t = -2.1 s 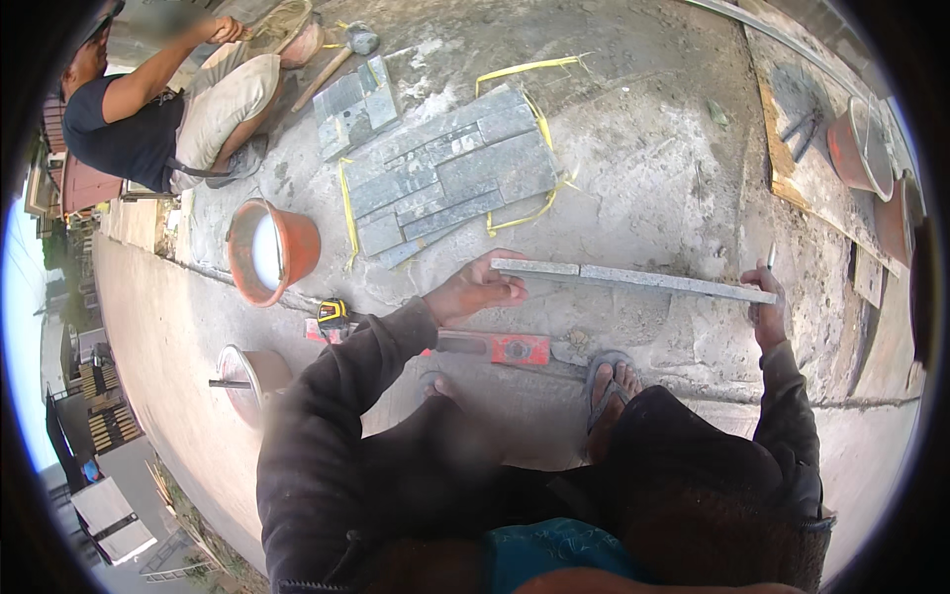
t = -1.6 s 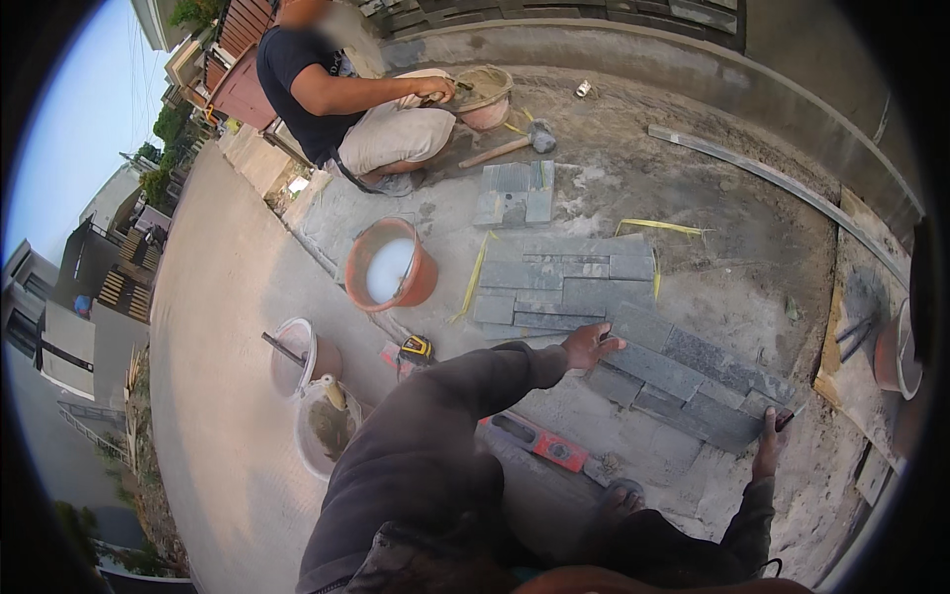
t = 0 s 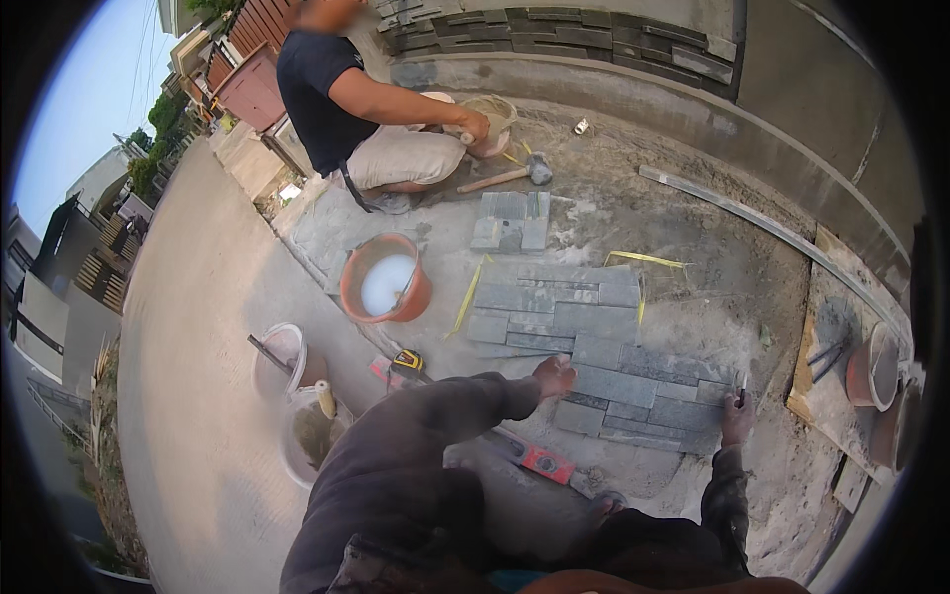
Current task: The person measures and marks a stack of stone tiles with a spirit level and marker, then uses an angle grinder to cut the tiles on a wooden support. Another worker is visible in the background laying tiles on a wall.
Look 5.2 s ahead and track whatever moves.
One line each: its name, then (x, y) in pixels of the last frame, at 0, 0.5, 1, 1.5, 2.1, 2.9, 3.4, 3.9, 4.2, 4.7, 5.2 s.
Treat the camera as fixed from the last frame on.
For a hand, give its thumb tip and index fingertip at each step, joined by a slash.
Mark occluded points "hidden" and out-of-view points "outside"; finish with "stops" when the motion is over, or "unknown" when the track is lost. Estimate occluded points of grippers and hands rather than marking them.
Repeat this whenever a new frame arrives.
gray stacked stone tile panel: (647, 395) (626, 396) stops
black marker with white ends: (742, 392) (623, 333) (608, 187) (625, 217) (513, 259) (570, 194) (847, 112) hidden hidden hidden (739, 160)
left hand: (575, 372)/(567, 361) (589, 312)/(596, 307) (531, 233)/(546, 217) (532, 252)/(556, 234) (522, 263)/(536, 247) (540, 208)/(557, 196) (508, 160)/(506, 176) (495, 152)/(509, 168) (529, 158)/(539, 172) (583, 193)/(584, 186) (585, 188)/(583, 184)
right hand: (731, 391)/(735, 392) (634, 353)/(634, 341) (595, 187)/(596, 196) (600, 244)/(599, 222) (536, 266)/(546, 252) (578, 198)/(590, 180) (810, 82)/(796, 82) unknown

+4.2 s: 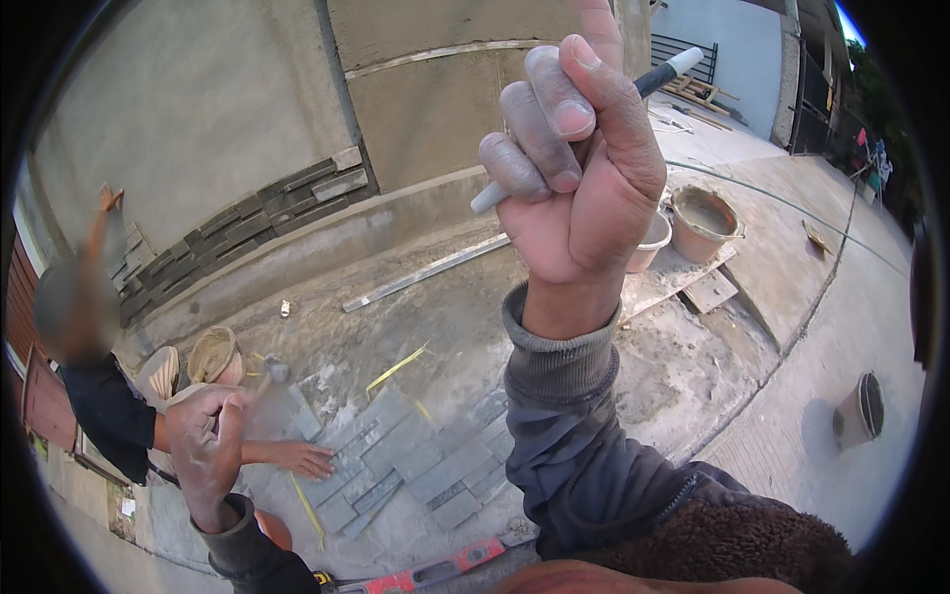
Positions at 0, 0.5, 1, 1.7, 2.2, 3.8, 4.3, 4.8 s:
black marker with white ends: (601, 122) (522, 146) (305, 314) (279, 357) (262, 363) (292, 272) hidden hidden
left hand: (229, 398)/(242, 401) (264, 400)/(263, 394) (256, 400)/(257, 397) (253, 398)/(259, 383) (245, 390)/(249, 381) unknown
right hand: (594, 58)/outside (469, 110)/(428, 56) (276, 354)/(285, 348) (264, 380)/(265, 368) (256, 388)/(259, 369) (268, 292)/(257, 288) unknown

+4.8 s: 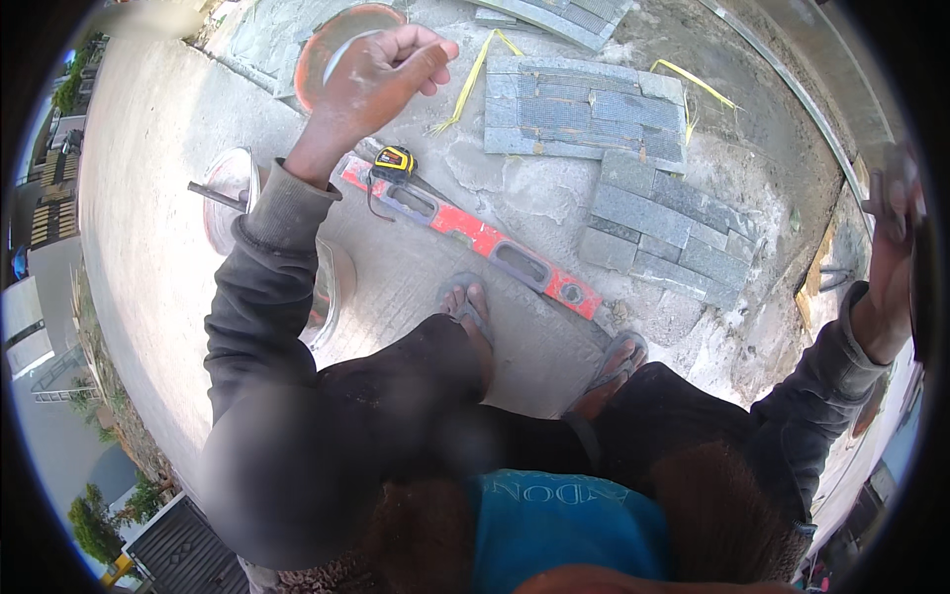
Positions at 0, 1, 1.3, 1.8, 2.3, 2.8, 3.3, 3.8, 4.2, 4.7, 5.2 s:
black marker with white ends: hidden (632, 233) (651, 221) (717, 182) (737, 200) (738, 352) (641, 321) (642, 322) (681, 319) (729, 341) (696, 320)
red spirit level: (468, 232) (472, 231) (461, 239) (490, 253) (576, 199) (666, 148) (694, 229) (684, 230) (690, 231) (714, 247) (714, 247)
left hand: (432, 57)/(434, 64) (430, 235)/(450, 207) (423, 237)/(443, 212) (435, 247)/(448, 228) (531, 235)/(544, 203) (677, 151)/(646, 105) (674, 243)/(649, 180) (661, 237)/(635, 178) (680, 243)/(655, 186) (707, 354)/(690, 356) (698, 296)/(697, 292)

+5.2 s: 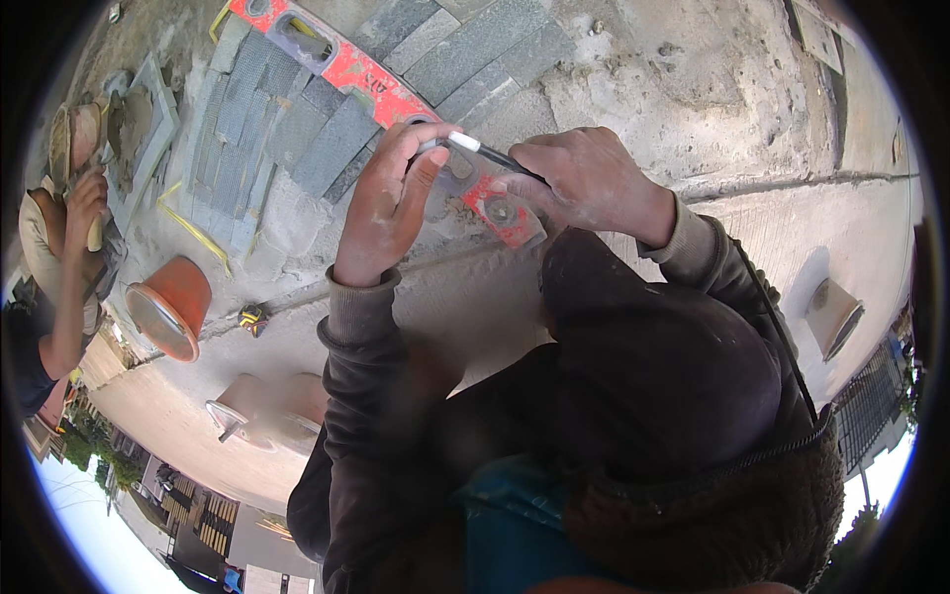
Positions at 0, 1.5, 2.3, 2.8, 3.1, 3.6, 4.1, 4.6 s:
black marker with white ends: (497, 157) (506, 166) (513, 166) (510, 166) (510, 166) (509, 163) (423, 44) (392, 43)
red spirit level: (386, 97) (370, 82) stops
left hand: (443, 153)/(453, 135) (405, 77)/(319, 73) (402, 64)/(324, 71) (385, 72)/(320, 73) (402, 78)/(323, 74) (443, 138)/(330, 75) (445, 141)/(337, 76) (446, 141)/(340, 77)
right hand: (506, 187)/(532, 171) (489, 173)/(477, 152) (495, 176)/(481, 148) (494, 180)/(479, 150) (490, 169)/(479, 150) (491, 170)/(478, 148) (404, 52)/(394, 34) (379, 53)/(370, 37)

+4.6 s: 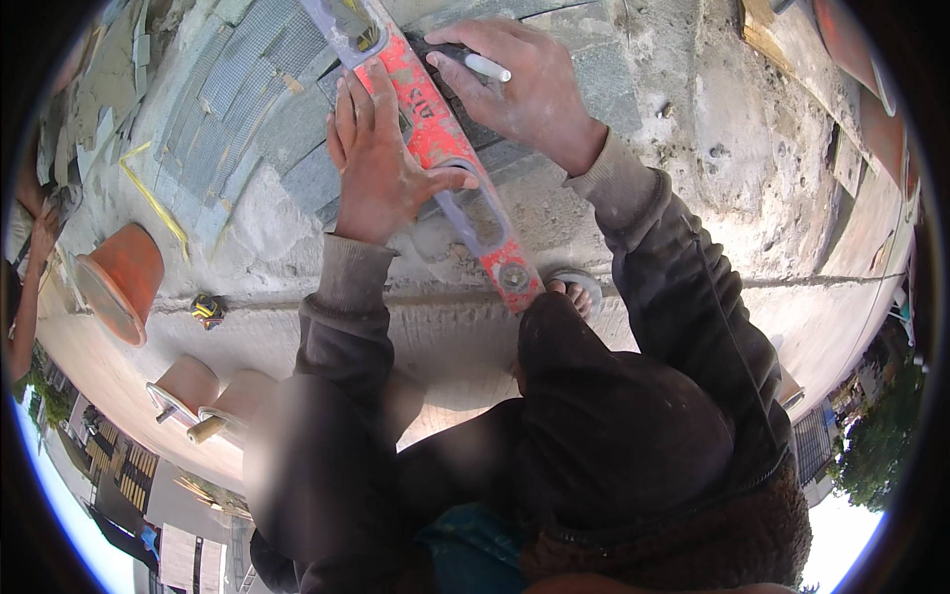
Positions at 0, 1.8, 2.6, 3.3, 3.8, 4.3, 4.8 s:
black marker with white ends: (463, 58) (541, 226) (575, 233) (551, 231) (524, 219) (482, 235) (579, 213)
red spirit level: (419, 104) (423, 121) (421, 113) (273, 134) (220, 147) stops
left hand: (476, 186)/(375, 70) (465, 179)/(362, 59) (464, 164)/(357, 71) (333, 194)/(261, 174) (250, 193)/(207, 173) (458, 206)/(473, 184) (389, 181)/(415, 159)
right hand: (442, 64)/(439, 40) (526, 221)/(524, 207) (546, 224)/(546, 212) (533, 226)/(518, 207) (526, 209)/(482, 187) (486, 245)/(476, 238) (595, 207)/(595, 181)

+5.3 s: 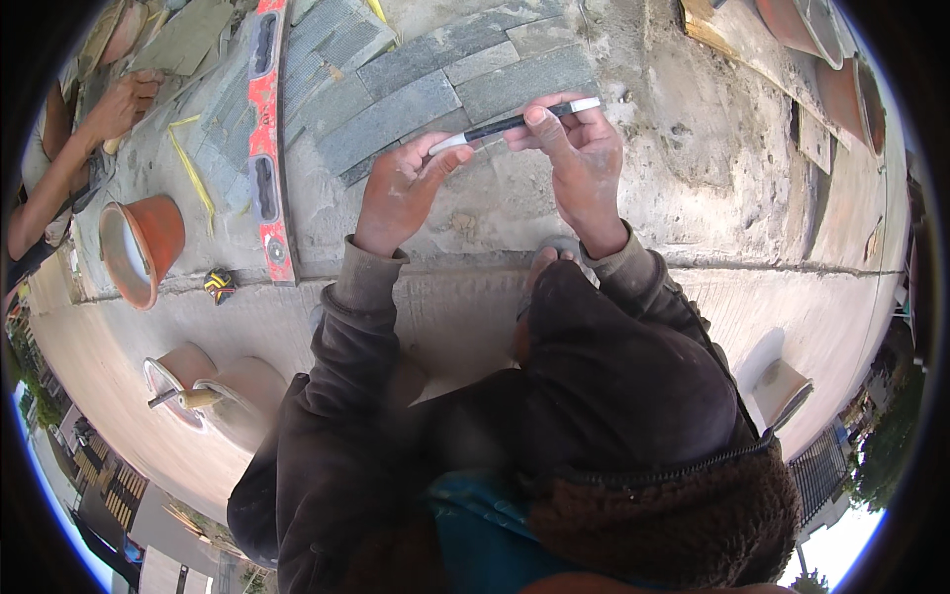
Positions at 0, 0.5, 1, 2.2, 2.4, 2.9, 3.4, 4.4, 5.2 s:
gray stacked stone tile panel: (453, 89) (453, 89) (453, 89) (453, 129) (459, 123) (544, 90) hidden (799, 494) (853, 369)
black marker with white ends: (514, 123) (407, 164) (297, 187) (297, 187) (297, 187) (297, 187) hidden hidden hidden
left hand: (456, 147)/(461, 137) (375, 197)/(364, 182) (318, 218)/(299, 218) (365, 153)/(358, 140) (383, 154)/(378, 125) (300, 260)/(338, 115) unknown
right hand: (531, 113)/(530, 106) (438, 163)/(439, 154) (565, 89)/(581, 76) (577, 130)/(539, 133) (568, 113)/(534, 103) (716, 111)/(650, 91) unknown

